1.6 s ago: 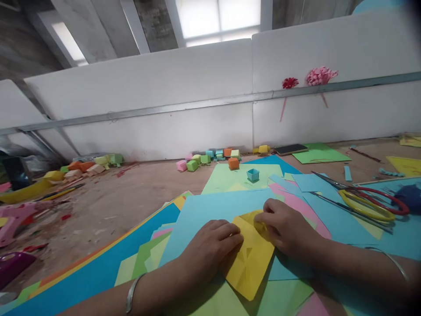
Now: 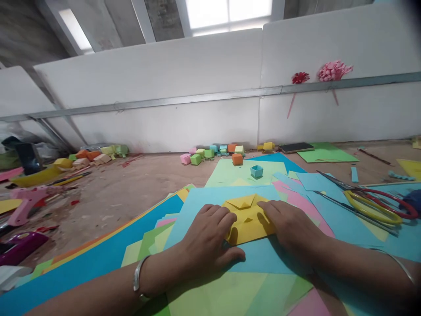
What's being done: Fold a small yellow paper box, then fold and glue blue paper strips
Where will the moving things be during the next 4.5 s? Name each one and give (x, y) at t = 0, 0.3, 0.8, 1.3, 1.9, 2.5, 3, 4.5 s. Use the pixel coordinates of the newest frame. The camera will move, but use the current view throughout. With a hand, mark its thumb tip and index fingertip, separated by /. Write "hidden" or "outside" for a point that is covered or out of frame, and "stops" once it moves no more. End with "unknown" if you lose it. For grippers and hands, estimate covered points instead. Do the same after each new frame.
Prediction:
yellow folded paper: (248, 219) (245, 213) (244, 219) (244, 215) (240, 218) (239, 217) (223, 230) (242, 216)
left hand: (248, 254)/(234, 231) (235, 229)/(234, 231) (227, 219)/(234, 218) (232, 223)/(231, 215) (226, 225)/(228, 222) (199, 254)/(202, 264) (239, 261)/(244, 232) (233, 220)/(231, 217)
right hand: (271, 214)/(260, 208) (257, 234)/(253, 215) (260, 220)/(253, 220) (257, 221)/(251, 205) (256, 226)/(245, 223) (286, 240)/(290, 252) (264, 258)/(271, 269) (256, 229)/(250, 227)

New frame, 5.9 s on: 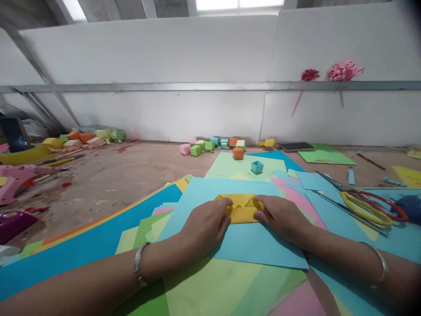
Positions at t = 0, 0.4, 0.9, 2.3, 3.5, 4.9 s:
yellow folded paper: (241, 209) (242, 209) (246, 210) (244, 209) (247, 219) (247, 202)
left hand: (226, 215)/(229, 210) (235, 222)/(245, 221) (235, 226)/(244, 221) (227, 224)/(230, 205) (233, 235)/(238, 234) (237, 208)/(229, 200)
right hand: (257, 211)/(254, 201) (257, 209)/(260, 209) (278, 234)/(278, 245) (264, 218)/(256, 219) (252, 237)/(263, 241) (266, 220)/(250, 206)

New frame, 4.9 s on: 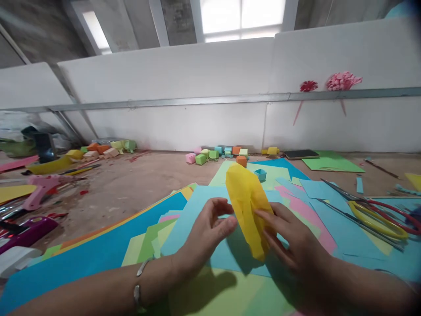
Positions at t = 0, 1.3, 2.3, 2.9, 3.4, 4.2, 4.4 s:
yellow folded paper: (249, 209) (250, 263) (261, 271) (258, 268) (268, 270) (259, 271) (256, 275)
left hand: (238, 215)/(232, 207) (256, 255)/(256, 233) (254, 252)/(243, 246) (247, 239)/(238, 237) (256, 275)/(257, 245) (249, 260)/(252, 251) (246, 249)/(254, 247)
right hand: (267, 228)/(252, 213) (258, 244)/(250, 245) (261, 238)/(258, 243) (258, 232)/(258, 235) (260, 232)/(263, 241) (258, 234)/(263, 246) (256, 245)/(254, 249)

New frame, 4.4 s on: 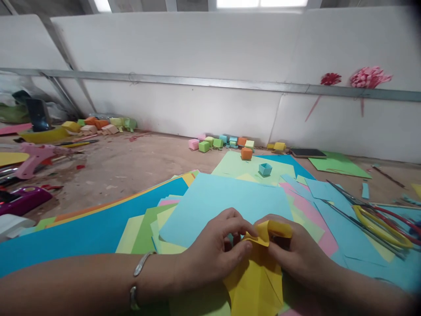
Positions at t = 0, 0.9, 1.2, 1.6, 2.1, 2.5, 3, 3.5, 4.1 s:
yellow folded paper: (259, 270) (271, 271) (272, 275) (273, 278) (274, 280) (272, 289) (270, 285) (268, 281) (269, 289)
left hand: (250, 244)/(259, 242) (249, 247)/(250, 246) (244, 247)/(248, 250) (244, 249)/(246, 249) (243, 250)/(247, 257) (245, 255)/(242, 262) (252, 246)/(255, 245) (244, 244)/(251, 245) (255, 248)/(261, 248)
right hand: (260, 240)/(258, 244) (262, 242)/(257, 249) (262, 245)/(253, 251) (266, 242)/(254, 246) (271, 247)/(264, 254) (271, 258)/(255, 265) (268, 246)/(273, 248) (277, 253)/(277, 249) (278, 260)/(274, 258)

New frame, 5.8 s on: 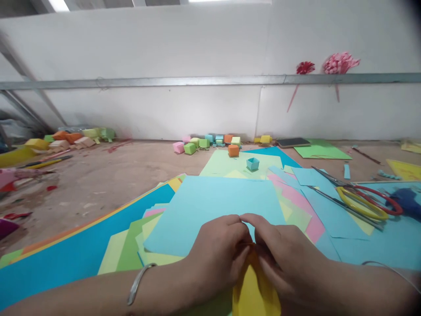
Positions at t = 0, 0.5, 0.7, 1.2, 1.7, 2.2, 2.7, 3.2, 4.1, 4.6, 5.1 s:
yellow folded paper: (255, 286) (249, 288) (253, 302) (255, 277) (256, 283) (258, 284) (243, 213) (245, 203) (241, 218) (243, 225) (241, 228)
left hand: (242, 245)/(245, 253) (235, 253)/(240, 255) (242, 266)/(257, 226) (241, 216)/(274, 246) (243, 219)/(259, 246) (251, 221)/(270, 247) (258, 227)/(265, 229) (250, 215)/(243, 213) (233, 233)/(246, 213) (248, 228)/(252, 223) (243, 223)/(251, 224)
right hand: (256, 249)/(239, 226) (263, 270)/(264, 268) (270, 262)/(261, 262) (260, 235)/(267, 253) (260, 237)/(262, 255) (262, 238)/(266, 256) (256, 202)/(246, 204) (247, 217)/(255, 233) (254, 220)/(245, 218) (254, 231)/(245, 221) (250, 223)/(244, 222)

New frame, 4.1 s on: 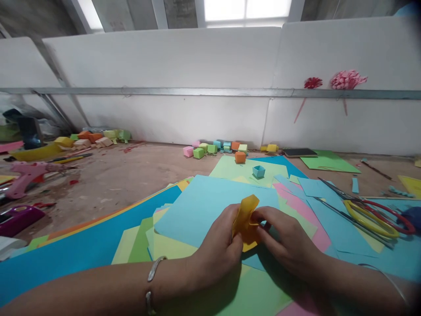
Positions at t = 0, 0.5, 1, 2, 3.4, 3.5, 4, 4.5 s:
yellow folded paper: (247, 223) (249, 230) (247, 232) (259, 220) (262, 234) (265, 240) (262, 239) (261, 245)
left hand: (238, 237)/(252, 218) (253, 232)/(258, 229) (249, 228)/(257, 229) (255, 234)/(249, 219) (259, 226)/(250, 224) (258, 224)/(251, 226) (260, 235)/(249, 233) (258, 228)/(251, 233)
right hand: (260, 226)/(251, 224) (259, 237)/(251, 226) (255, 229)/(249, 227) (263, 214)/(258, 213) (261, 230)/(255, 228) (260, 228)/(253, 226) (255, 231)/(253, 231) (261, 235)/(255, 233)

